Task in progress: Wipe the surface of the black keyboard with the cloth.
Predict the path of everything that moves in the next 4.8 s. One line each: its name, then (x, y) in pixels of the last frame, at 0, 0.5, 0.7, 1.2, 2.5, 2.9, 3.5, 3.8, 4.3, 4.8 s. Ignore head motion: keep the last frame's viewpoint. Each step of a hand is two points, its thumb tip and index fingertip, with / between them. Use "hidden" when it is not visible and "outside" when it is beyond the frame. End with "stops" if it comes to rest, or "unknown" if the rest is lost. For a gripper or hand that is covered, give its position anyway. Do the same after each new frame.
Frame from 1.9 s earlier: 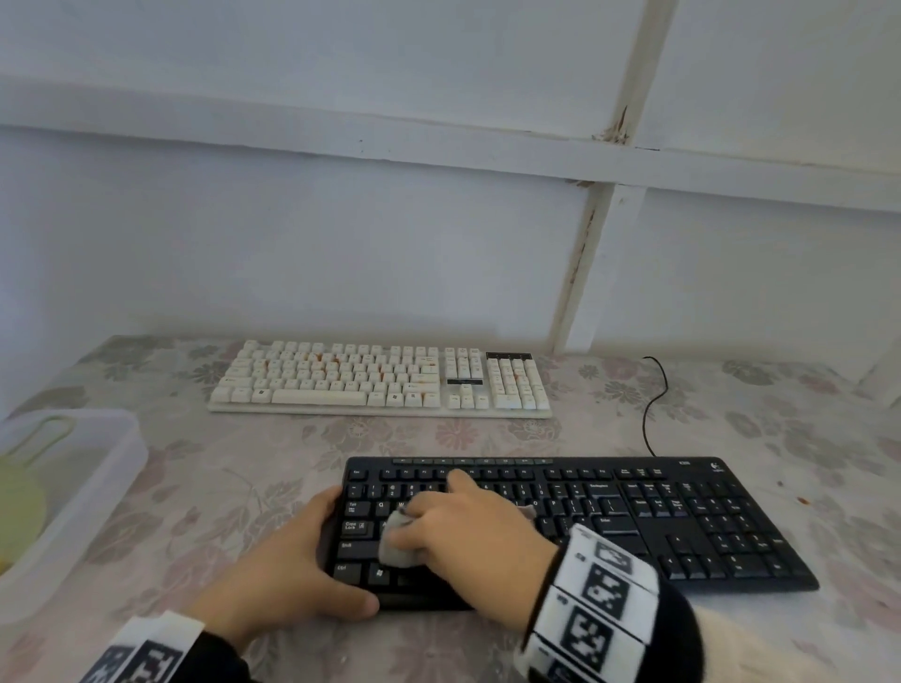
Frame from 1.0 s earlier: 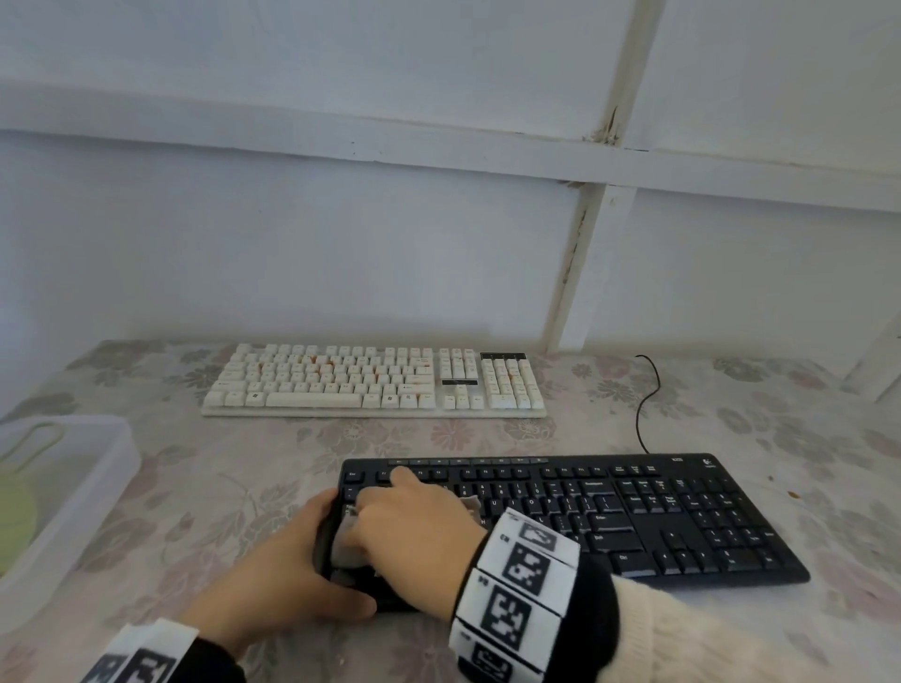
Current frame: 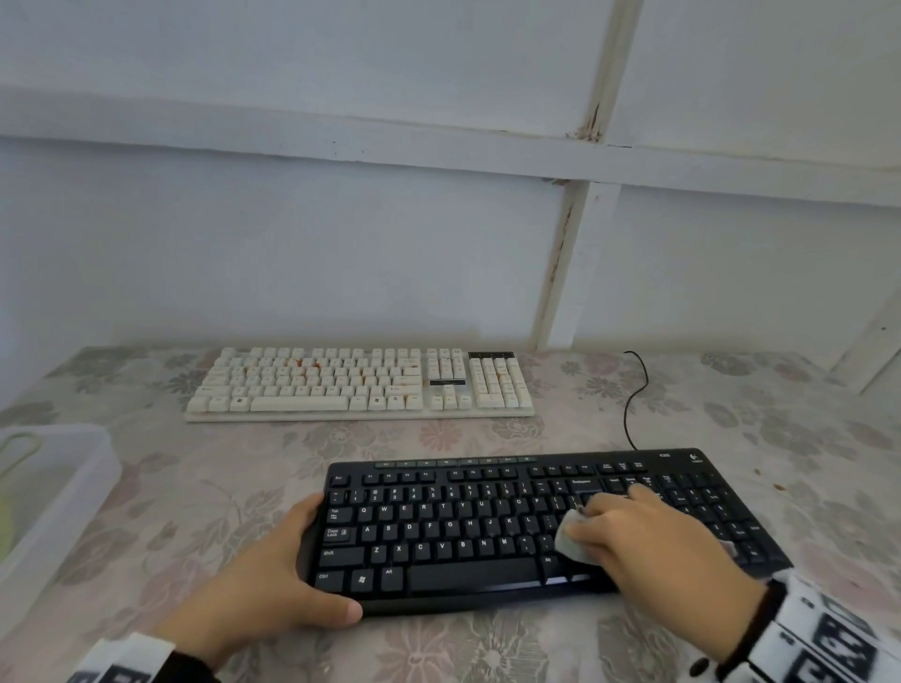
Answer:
gray cloth: (573, 537) (503, 542) (497, 545) (569, 516) (765, 524) (652, 539) (729, 522) (658, 542) (732, 514) (333, 566)
right hand: (604, 539)/(580, 540) (516, 533)/(501, 541) (514, 529)/(496, 539) (583, 511)/(574, 515) (739, 529)/(757, 568) (662, 546)/(643, 539) (723, 518)/(712, 531) (665, 542)/(650, 540) (741, 509)/(719, 516) (354, 551)/(332, 565)

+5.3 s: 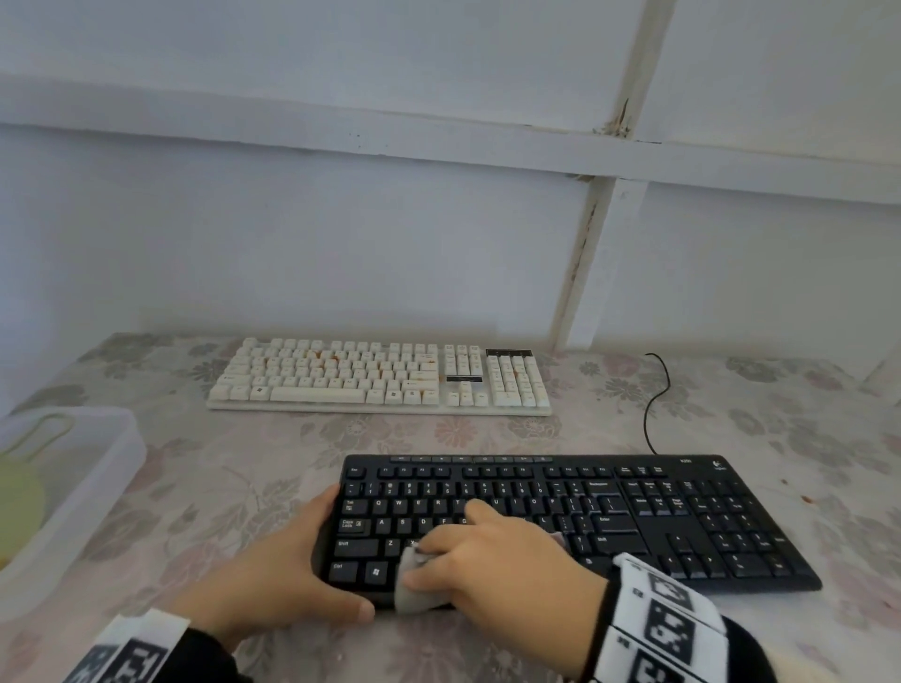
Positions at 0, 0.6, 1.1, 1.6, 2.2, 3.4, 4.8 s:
gray cloth: (415, 583) (497, 550) (378, 582) (563, 584) (630, 560) (750, 561) (797, 549)
right hand: (472, 643)/(431, 641) (505, 535)/(477, 541) (412, 566)/(385, 588) (586, 562)/(555, 579) (651, 577)/(589, 545) (756, 545)/(735, 557) (790, 560)/(781, 534)

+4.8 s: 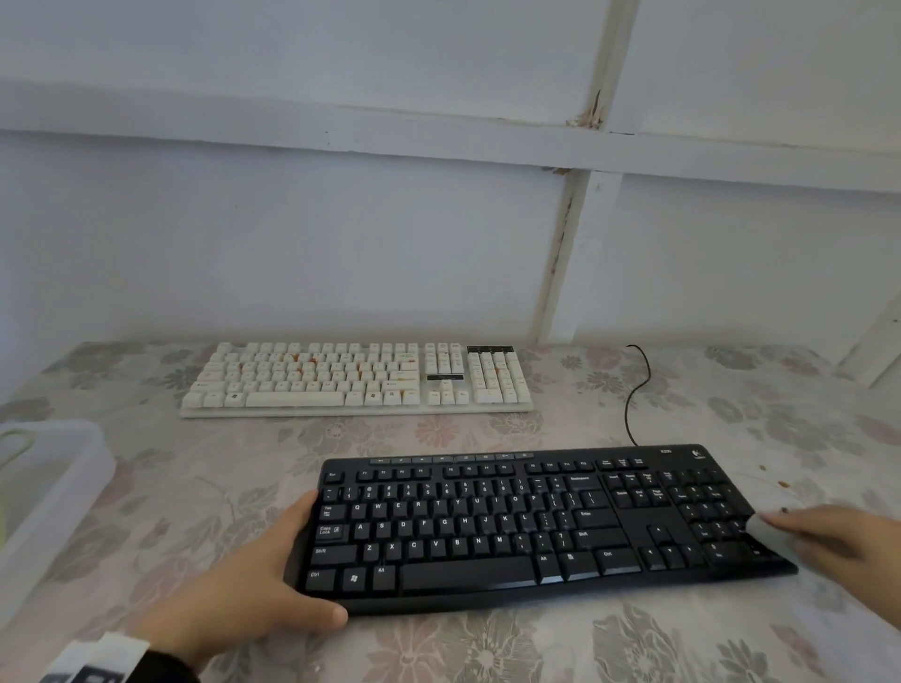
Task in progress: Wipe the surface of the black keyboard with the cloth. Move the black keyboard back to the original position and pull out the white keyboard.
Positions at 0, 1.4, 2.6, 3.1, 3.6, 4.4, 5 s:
gray cloth: (771, 535) (580, 529) (11, 553) outside (23, 501) (23, 501) hidden
left hand: (342, 634)/(341, 494) (174, 659)/(229, 479) outside outside outside/(71, 438) (345, 615)/(315, 474) (378, 620)/(354, 475)
right hand: (768, 545)/(758, 521) (549, 501)/(541, 504) outside/(9, 502) outside/(16, 494) (309, 482)/(331, 409) (740, 584)/(708, 481) (716, 588)/(704, 486)

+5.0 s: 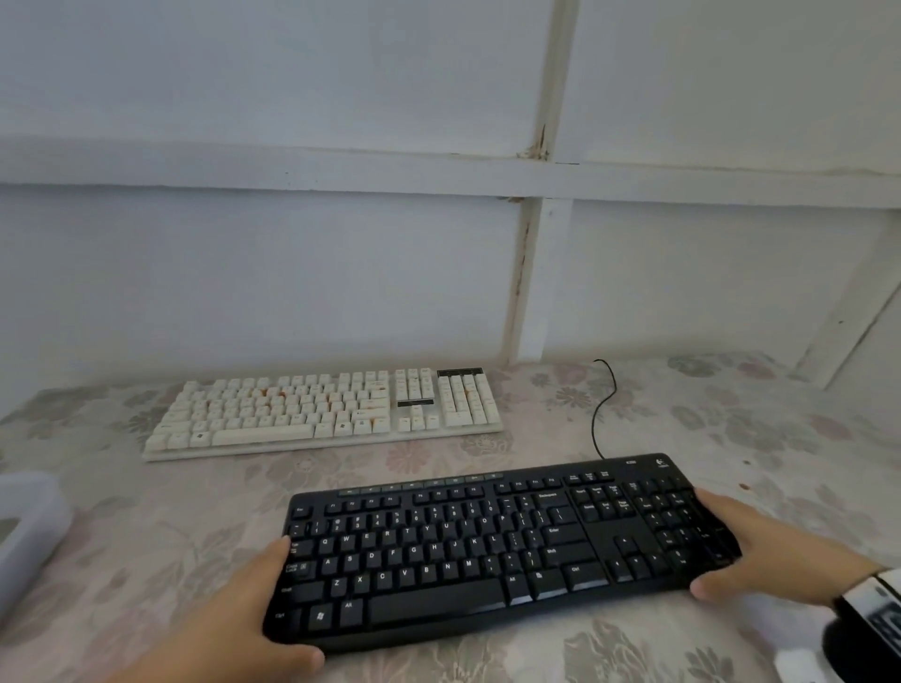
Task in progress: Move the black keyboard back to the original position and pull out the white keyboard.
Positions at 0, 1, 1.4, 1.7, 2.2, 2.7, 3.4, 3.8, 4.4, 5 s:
black keyboard: (507, 542) (675, 439) (658, 414) (643, 402) (631, 396) (638, 387) stops
white keyboard: (329, 411) (329, 411) (329, 411) (329, 411) (329, 411) (329, 411) (329, 411) (338, 408) (342, 413) (347, 474)
left hand: (344, 658)/(319, 509) (585, 495)/(545, 437) (576, 456)/(531, 406) (563, 436)/(517, 387) (557, 418)/(510, 378) (526, 421)/(496, 382) (257, 447)/(223, 403) (223, 442)/(200, 418) (205, 445)/(190, 434) (166, 548)/(142, 492)
right hand: (680, 596)/(665, 495) (853, 462)/(819, 414) (826, 445)/(783, 399) (791, 430)/(764, 386) (787, 412)/(763, 383) (679, 398)/(674, 364) (479, 422)/(483, 386) (460, 427)/(483, 382) (475, 427)/(467, 408) (506, 491)/(495, 460)

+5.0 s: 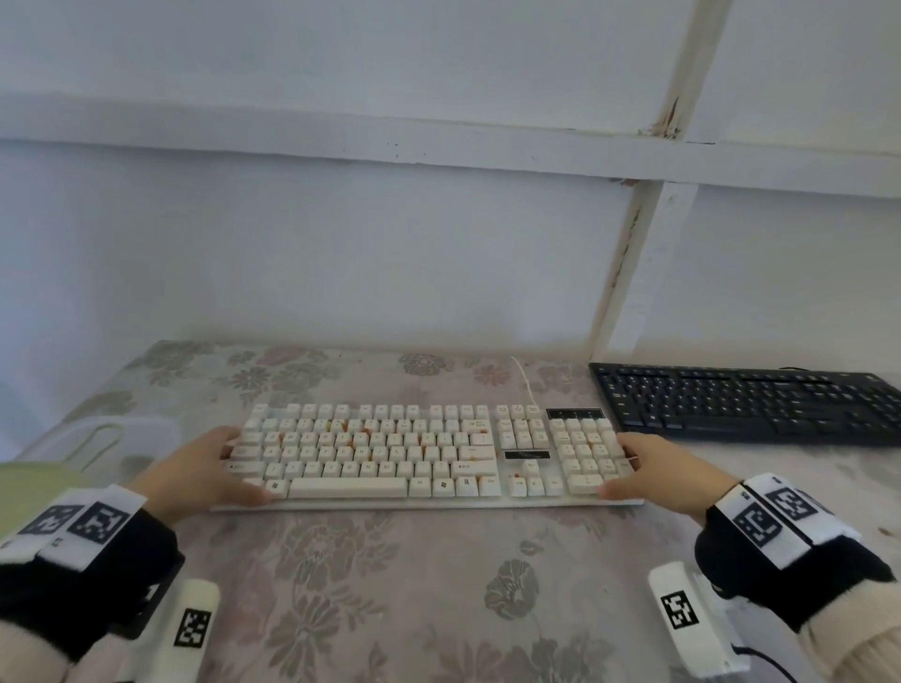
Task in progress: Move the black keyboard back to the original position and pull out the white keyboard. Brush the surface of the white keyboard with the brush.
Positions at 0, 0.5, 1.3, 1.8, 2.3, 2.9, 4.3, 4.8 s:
white keyboard: (428, 455) (471, 519) (531, 567) (568, 561) (568, 561) (568, 561) (527, 568) (521, 565)
green brush with yellow bristles: (31, 486) (31, 486) (31, 486) (31, 486) (31, 486) (26, 509) (783, 535) (780, 536)
left hand: (268, 504)/(246, 447) (291, 614)/(273, 521) (332, 665)/(321, 581) (139, 591)/(131, 513) outside outside (323, 658)/(317, 519) outside/(303, 519)
right hand: (599, 497)/(588, 463) (692, 601)/(672, 552) outside/(763, 609) (334, 526)/(373, 438) (39, 473)/(100, 435) (50, 467)/(61, 473) (820, 517)/(826, 514) (822, 525)/(830, 530)

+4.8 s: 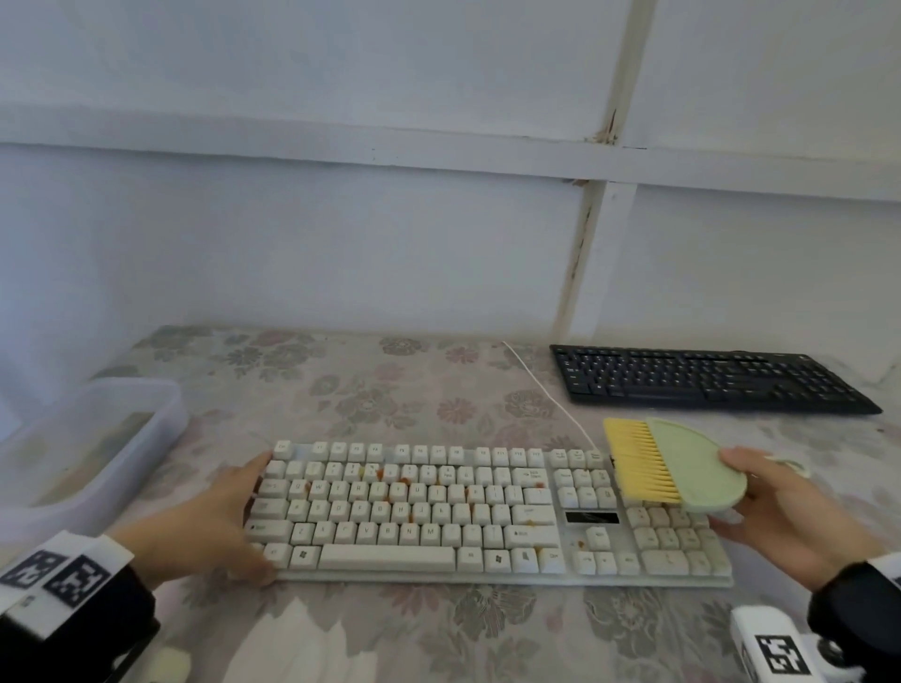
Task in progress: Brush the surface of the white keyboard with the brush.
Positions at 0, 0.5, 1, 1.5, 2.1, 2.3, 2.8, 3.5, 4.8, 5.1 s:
white keyboard: (479, 513) (469, 503) stops
green brush with yellow bristles: (680, 465) (683, 459) (775, 421) (754, 507) (763, 521) (767, 453) (749, 429) (711, 444) (686, 494) (704, 450)
left hand: (276, 586)/(285, 458) (269, 572)/(297, 455) (278, 581)/(288, 444) (268, 589)/(286, 444) (272, 589)/(281, 454) (267, 576)/(282, 455) stops
right hand: (714, 455)/(720, 459) (719, 455)/(728, 457) (832, 418)/(833, 377) (797, 513)/(779, 471) (816, 519)/(778, 461) (798, 445)/(797, 407) (785, 426)/(781, 382) (734, 448)/(724, 402) (700, 487)/(674, 450) (730, 451)/(706, 405)

